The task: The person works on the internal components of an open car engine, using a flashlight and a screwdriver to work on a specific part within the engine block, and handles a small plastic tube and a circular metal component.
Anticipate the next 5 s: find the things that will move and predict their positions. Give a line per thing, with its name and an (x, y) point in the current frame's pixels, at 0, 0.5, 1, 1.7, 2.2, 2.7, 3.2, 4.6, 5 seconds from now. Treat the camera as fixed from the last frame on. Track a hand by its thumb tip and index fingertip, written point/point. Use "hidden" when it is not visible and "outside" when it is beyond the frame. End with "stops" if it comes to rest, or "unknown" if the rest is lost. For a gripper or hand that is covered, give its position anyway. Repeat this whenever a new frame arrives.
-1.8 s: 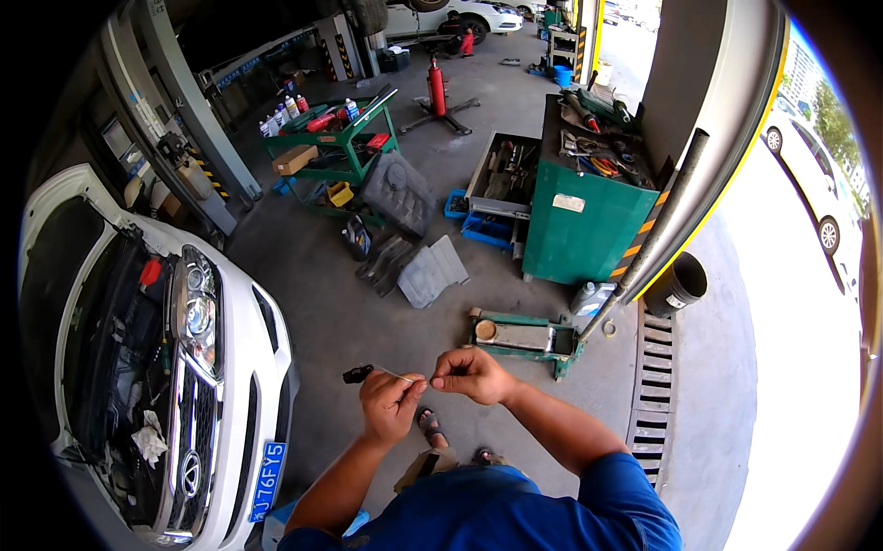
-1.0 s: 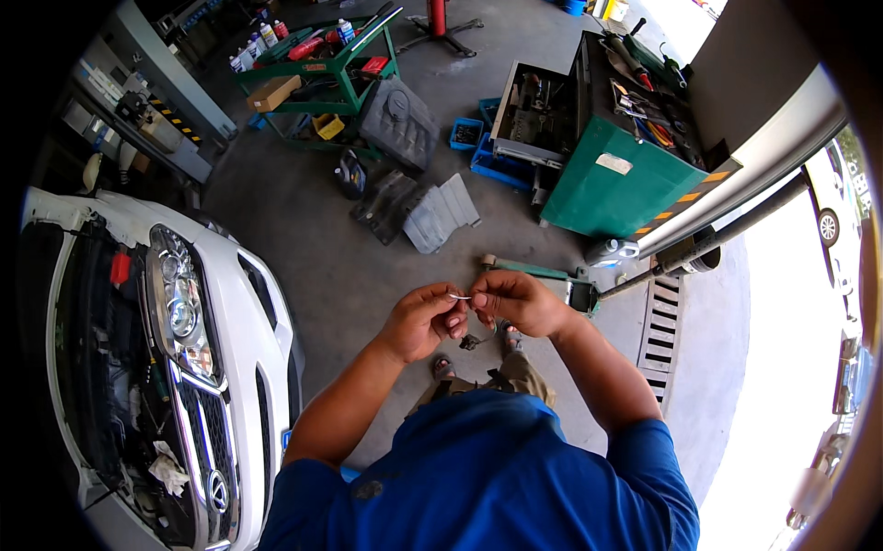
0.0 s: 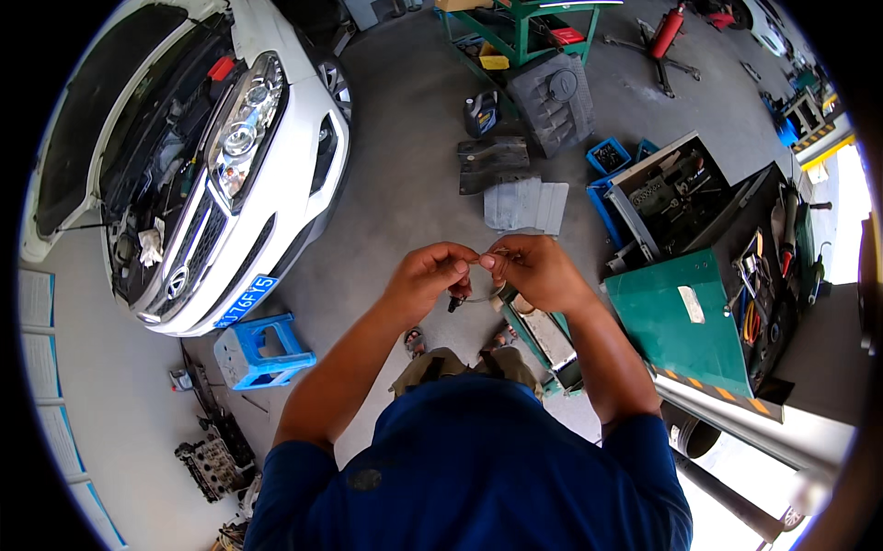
small black metal part with attached wire: (459, 298) (363, 353) (227, 420) (177, 420) (171, 444) (153, 458) (133, 422) (110, 351) (110, 346)
left hand: (464, 265)/(475, 262) (361, 350)/(377, 352) (223, 424)/(240, 404) (189, 428)/(182, 412) (180, 439)/(181, 442) (156, 459)/(157, 455) (135, 425)/(137, 420) (114, 352)/(113, 349) (115, 347)/(114, 344)
right hand: (482, 259)/(488, 266) (348, 305)/(362, 325) (204, 404)/(215, 404) (162, 397)/(166, 400) (157, 441)/(157, 440) (142, 446)/(147, 445) (128, 417)/(127, 410) (108, 355)/(105, 347) (108, 349)/(104, 347)

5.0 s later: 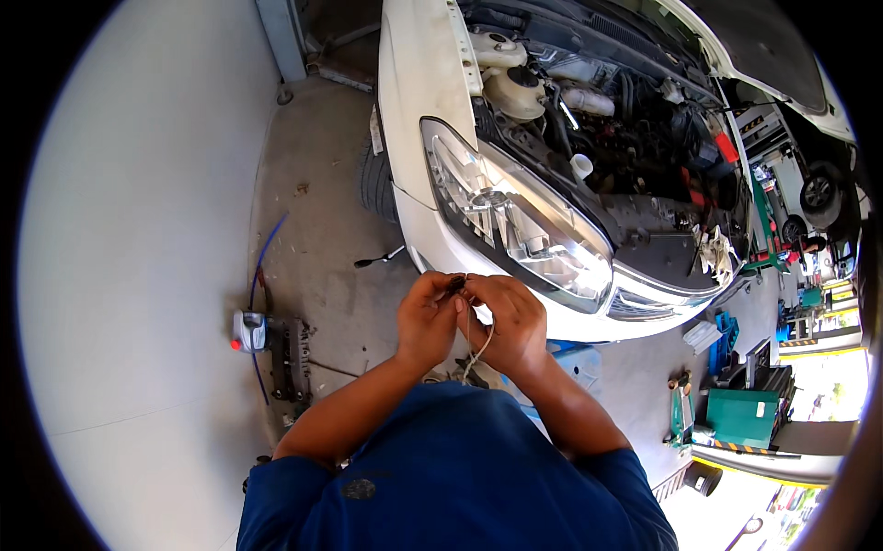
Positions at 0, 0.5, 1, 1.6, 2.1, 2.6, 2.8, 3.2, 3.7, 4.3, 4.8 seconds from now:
small black metal part with attached wire: (459, 287) (471, 282) (486, 278) (498, 287) (498, 286) (518, 285) (546, 281) (590, 259) (637, 236) (622, 209) (601, 189)
left hand: (459, 298)/(456, 283) (477, 286)/(472, 276) (497, 277)/(484, 274) (500, 295)/(509, 283) (509, 295)/(507, 285) (523, 291)/(521, 295) (550, 284)/(549, 290) (571, 233)/(590, 257) (630, 236)/(631, 240) (621, 222)/(621, 211) (589, 163)/(593, 188)
right hand: (463, 300)/(470, 286) (493, 319)/(511, 316) (505, 323)/(518, 330) (531, 289)/(530, 306) (495, 308)/(503, 316) (533, 293)/(535, 309) (567, 283)/(563, 295) (610, 244)/(618, 258) (653, 226)/(653, 235) (651, 236)/(665, 248) (603, 214)/(622, 218)

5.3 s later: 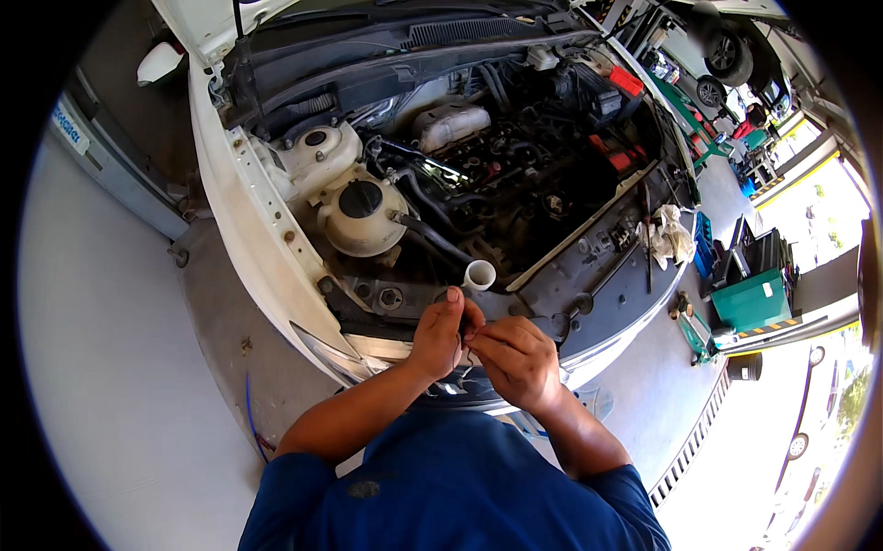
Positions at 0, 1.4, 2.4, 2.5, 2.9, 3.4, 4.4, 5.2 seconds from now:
small black metal part with attached wire: (468, 339) (482, 329) hidden hidden hidden (462, 307) (461, 312) (495, 303)
left hand: (450, 288)/(478, 327) (455, 280)/(468, 326) (464, 280)/(459, 308) (460, 277)/(460, 303) (447, 267)/(460, 297) (444, 265)/(453, 300) (459, 259)/(462, 288) (470, 282)/(474, 309)
right hand: (484, 352)/(473, 338) (498, 334)/(485, 335) (485, 307)/(483, 301) (477, 305)/(477, 299) (461, 293)/(468, 282) (477, 318)/(470, 307) (444, 312)/(457, 301) (522, 280)/(528, 271)

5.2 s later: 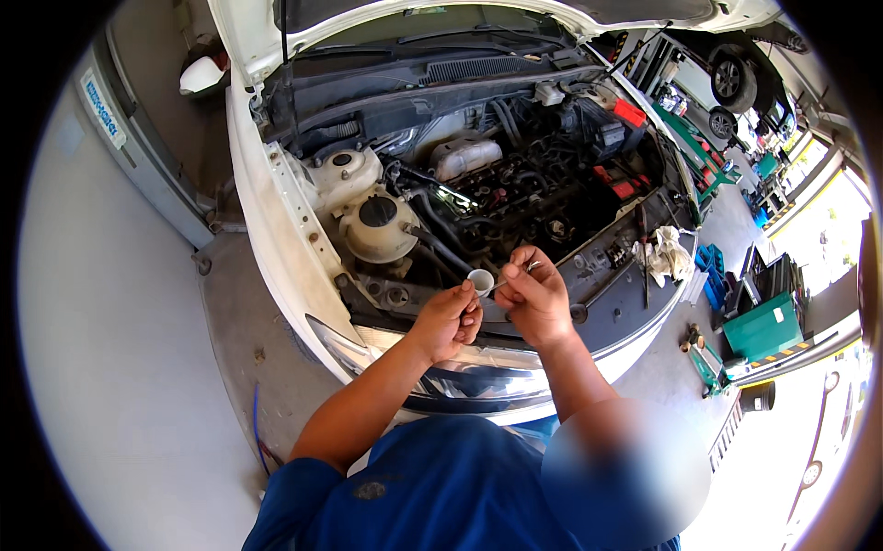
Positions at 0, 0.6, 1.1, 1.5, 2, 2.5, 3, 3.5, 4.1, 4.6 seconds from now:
small black metal part with attached wire: (486, 296) (470, 299) (496, 304) (500, 319) (501, 319) (524, 233) (474, 171) (458, 189) hidden hidden
left hand: (467, 281)/(470, 306) (461, 273)/(467, 288) (492, 289)/(487, 309) (483, 303)/(493, 325) (483, 290)/(505, 305) (515, 254)/(512, 232) (468, 187)/(463, 183) (449, 210)/(447, 211) (444, 216)/(442, 217) (438, 217)/(436, 210)
right hand: (506, 270)/(512, 264) (475, 267)/(463, 280) (502, 268)/(496, 273) (523, 317)/(524, 291) (534, 295)/(532, 293) (545, 201)/(541, 197) (484, 158)/(480, 158) (463, 183)/(461, 182) (460, 185)/(461, 184) (454, 185)/(453, 184)

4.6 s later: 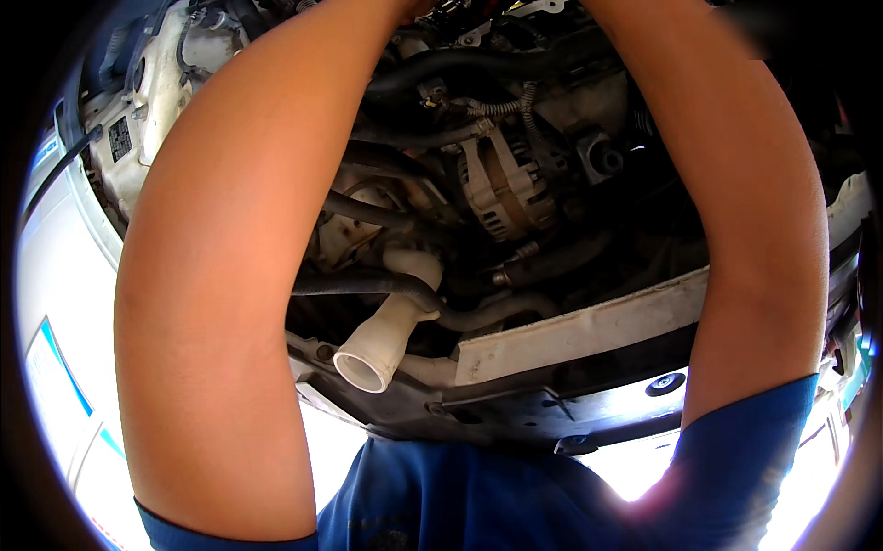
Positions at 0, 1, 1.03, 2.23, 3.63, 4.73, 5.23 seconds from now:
left hand: (414, 2)/outside (433, 45)/outside (433, 45)/(438, 0) (401, 38)/outside (418, 41)/(408, 11) (419, 50)/(407, 8) (437, 51)/(426, 18)

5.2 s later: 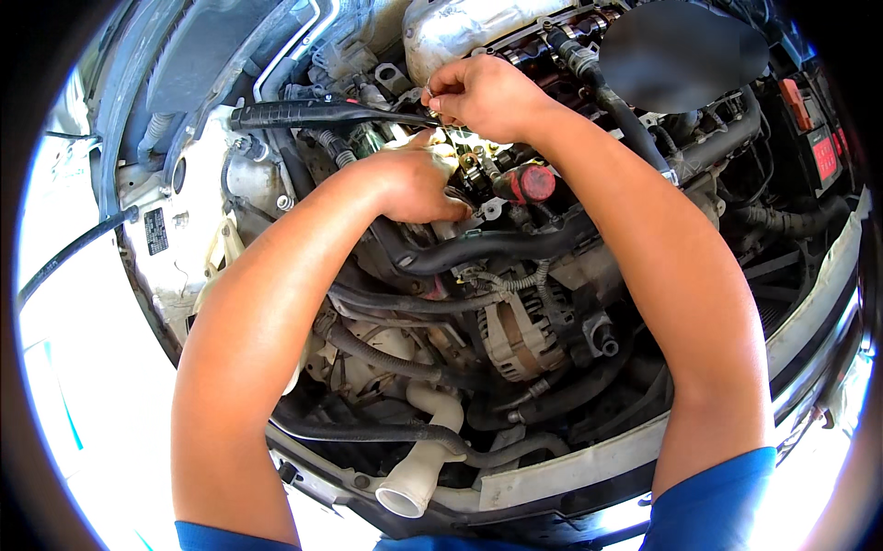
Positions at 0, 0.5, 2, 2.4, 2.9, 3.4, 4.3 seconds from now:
small black metal part with attached wire: (448, 141) (448, 135) (448, 128) (432, 128) hidden hidden hidden
left hand: (464, 212)/(452, 170) (466, 213)/(441, 183) (459, 215)/(437, 188) (452, 204)/(424, 180) (445, 201)/(453, 174) (446, 197)/(443, 162) (457, 210)/(441, 168)
right hand: (434, 102)/(437, 100) (440, 106)/(440, 104) (436, 97)/(436, 96) (422, 106)/(422, 103) (429, 87)/(422, 78) (438, 91)/(429, 81) (415, 114)/(410, 106)

